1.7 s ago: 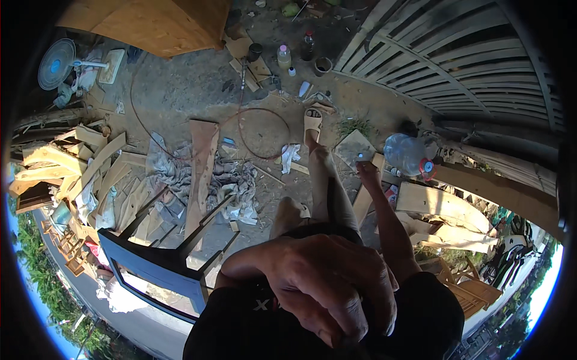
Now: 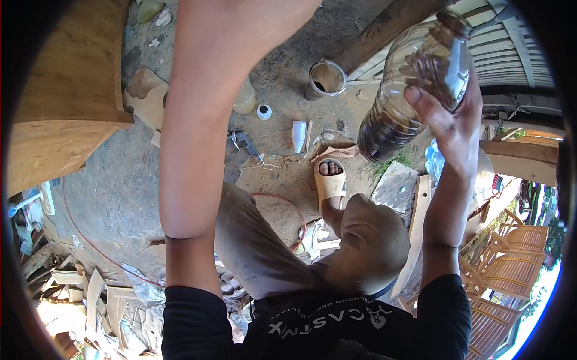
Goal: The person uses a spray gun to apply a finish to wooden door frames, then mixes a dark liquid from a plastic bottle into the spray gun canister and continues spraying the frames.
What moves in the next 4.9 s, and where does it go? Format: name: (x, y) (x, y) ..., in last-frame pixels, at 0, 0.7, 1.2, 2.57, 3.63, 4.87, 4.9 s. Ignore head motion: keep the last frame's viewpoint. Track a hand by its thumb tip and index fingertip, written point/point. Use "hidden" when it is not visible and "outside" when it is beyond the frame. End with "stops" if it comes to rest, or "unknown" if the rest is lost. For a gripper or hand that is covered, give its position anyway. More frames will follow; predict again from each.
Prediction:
plastic bottle of dark liquid: (413, 90) (371, 113) (366, 111) (369, 118) (277, 40) (270, 32) (270, 32)
red bottle cap: hidden hidden hidden (312, 90) hidden outside outside
right hand: (409, 88)/(428, 39) (369, 114)/(374, 81) (368, 111)/(370, 80) (355, 110)/(369, 78) outside (246, 151)/(250, 141) (241, 169)/(246, 158)

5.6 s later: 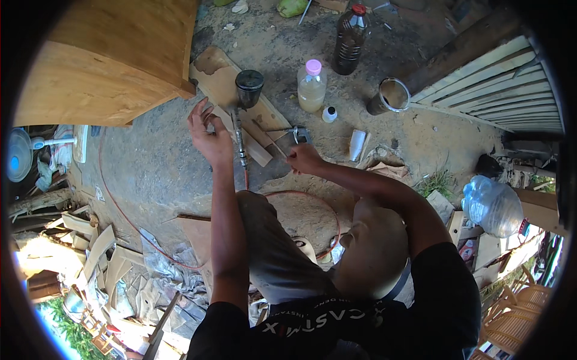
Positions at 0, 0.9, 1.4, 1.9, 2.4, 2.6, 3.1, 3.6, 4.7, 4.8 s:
thin wooden stirring stick: (273, 144) (398, 101) (398, 98) (399, 99) (413, 100) (428, 112) (300, 142) hidden (285, 136) (285, 136)
spray gun with black canister: (249, 89) (249, 89) (249, 89) (249, 89) (245, 87) (247, 88) (229, 91) (272, 119) (350, 156) (344, 150)
round black canister lid: (249, 80) (249, 80) (249, 80) (249, 80) (246, 80) (248, 80) (228, 84) (271, 114) (365, 124) (376, 133)
left hand: (213, 120)/(207, 100) (235, 108)/(231, 86) (233, 108)/(228, 85) (250, 107)/(227, 80) (253, 104)/(236, 81) (257, 104)/(245, 85) (246, 108)/(228, 85) (285, 137)/(259, 105) (354, 176)/(341, 112) (346, 172)/(340, 121)
right hand: (288, 161)/(292, 161) (403, 103)/(406, 101) (406, 98)/(408, 95) (404, 99)/(406, 98) (426, 100)/(424, 97) (460, 132)/(455, 132) (332, 143)/(329, 143) (298, 146)/(308, 94) (365, 117)/(359, 104) (374, 119)/(367, 111)

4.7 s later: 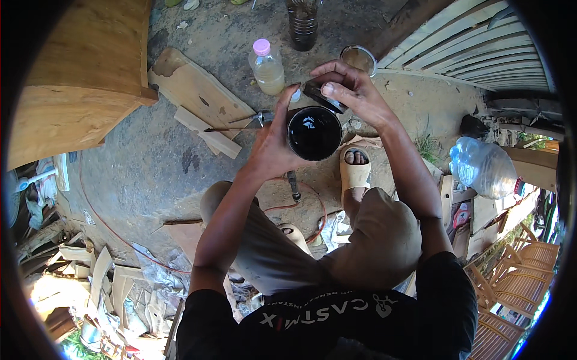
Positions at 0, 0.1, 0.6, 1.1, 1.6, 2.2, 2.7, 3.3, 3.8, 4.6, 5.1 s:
spray gun with black canister: (314, 134) (308, 129) (331, 81) (340, 61) (346, 59) (346, 58) (348, 60) (362, 58) (270, 144) (231, 146) (256, 133)
round black canister lid: (325, 97) (340, 105) (375, 129) (376, 127) (376, 131) (374, 133) (372, 133) (378, 136) (303, 129) (232, 110) (232, 110)
left hand: (322, 154)/(295, 89) (313, 152)/(297, 99) (326, 105)/(312, 64) (327, 83)/(316, 42) (328, 78)/(323, 35) (323, 73)/(327, 38) (321, 67)/(330, 40) (337, 77)/(335, 32) (285, 153)/(255, 114) (261, 154)/(229, 125) (279, 144)/(252, 113)
right hand: (321, 90)/(315, 77) (333, 89)/(326, 83) (392, 111)/(363, 113) (388, 111)/(366, 114) (388, 116)/(367, 117) (386, 118)/(364, 120) (384, 117)/(362, 120) (400, 122)/(368, 119) (294, 140)/(293, 115) (345, 99)/(367, 90) (329, 74)/(357, 63)

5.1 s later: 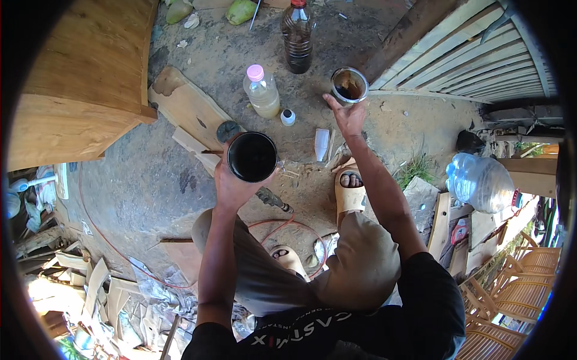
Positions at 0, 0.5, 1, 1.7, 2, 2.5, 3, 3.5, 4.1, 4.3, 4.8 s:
clear plastic mixing cup: (348, 87) (350, 103) (321, 150) (315, 156) (314, 154) (327, 142) (355, 95) (349, 98) stops
spray gun with black canister: (252, 157) (269, 142) (292, 149) (293, 151) (292, 152) (287, 148) (265, 147) (220, 148) (170, 154) (177, 156) (192, 156)
short pale wooden slat: (194, 147) (194, 147) (194, 147) (194, 147) (194, 147) (194, 147) (194, 147) (194, 147) (194, 147) (209, 164) (205, 157)
left hand: (274, 168)/(249, 137) (285, 156)/(258, 125) (304, 167)/(281, 125) (306, 171)/(284, 126) (305, 171)/(284, 127) (302, 169)/(278, 125) (284, 163)/(259, 130) (245, 158)/(228, 141) (192, 158)/(176, 145) (198, 163)/(182, 148) (209, 165)/(189, 146)
right hand: (326, 97)/(353, 85) (338, 123)/(352, 86) (345, 159)/(336, 115) (349, 164)/(331, 119) (348, 161)/(329, 117) (336, 162)/(332, 112) (342, 101)/(360, 80) (334, 108)/(356, 89) (253, 164)/(251, 149) (234, 177)/(233, 160) (229, 173)/(228, 155)

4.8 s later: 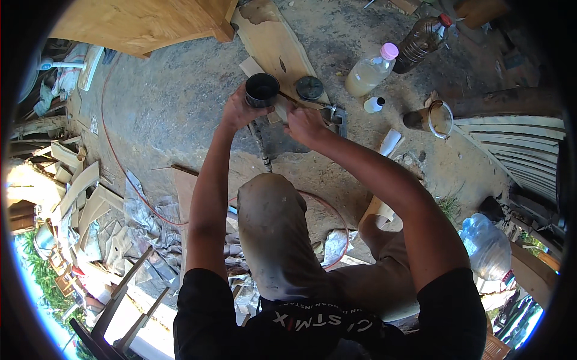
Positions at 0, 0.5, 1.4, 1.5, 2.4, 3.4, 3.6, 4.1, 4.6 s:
small white plastic bottle: (373, 105) (375, 106) (317, 102) (314, 99) (282, 76) (282, 77) (283, 79) (281, 76) (282, 73)
small black bottle cap: (380, 101) (382, 102) (309, 97) (297, 94) hidden hidden hidden hidden hidden
short pale wooden slat: (275, 99) (284, 108) stops
left hand: (272, 109)/(258, 82) (272, 111)/(254, 78) (310, 109)/(314, 88) (302, 103)/(305, 83) (268, 93)/(253, 76) (260, 94)/(248, 76) (253, 93)/(251, 73) (263, 91)/(250, 74) (265, 90)/(252, 73)
right hand: (286, 127)/(294, 109) (368, 117)/(385, 115) (315, 110)/(321, 90) (310, 107)/(314, 85) (298, 84)/(286, 64) (295, 86)/(284, 66) (292, 89)/(285, 68) (293, 83)/(282, 64) (295, 81)/(282, 63)

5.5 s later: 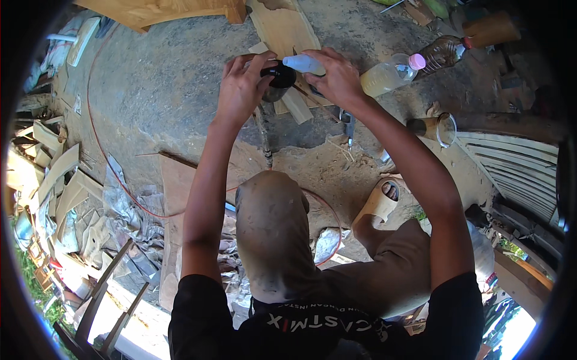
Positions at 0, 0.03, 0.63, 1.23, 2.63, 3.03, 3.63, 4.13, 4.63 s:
thin wooden stirring stick: (303, 92) (303, 92) (303, 92) (303, 92) (331, 95) (306, 117) (311, 96) (303, 94) (303, 94)
spray gun with black canister: (278, 80) (278, 80) (278, 80) (278, 80) (266, 104) (285, 107) (251, 105) (235, 117) (233, 157)
round black canister lid: (319, 86) (319, 86) (319, 86) (319, 86) (319, 86) (319, 86) (319, 86) (326, 77) (208, 79)
small white plastic bottle: (303, 64) (304, 64) (333, 82) (384, 119) hidden (393, 112) stops
small black bottle cap: hidden hidden (329, 71) (390, 112) hidden (402, 111) stops
left hand: (272, 76)/(272, 53) (271, 77)/(274, 53) (316, 77)/(319, 55) (367, 115)/(381, 84) (277, 124)/(255, 90) (291, 128)/(273, 90) (267, 123)/(246, 97) (258, 131)/(235, 107) (266, 165)/(230, 139)
right hand: (311, 75)/(307, 53) (310, 75)/(306, 53) (323, 95)/(326, 70) (372, 127)/(383, 112) (383, 109)/(370, 93) (332, 119)/(327, 113) (338, 111)/(332, 103) (313, 90)/(317, 64) (251, 178)/(195, 124)

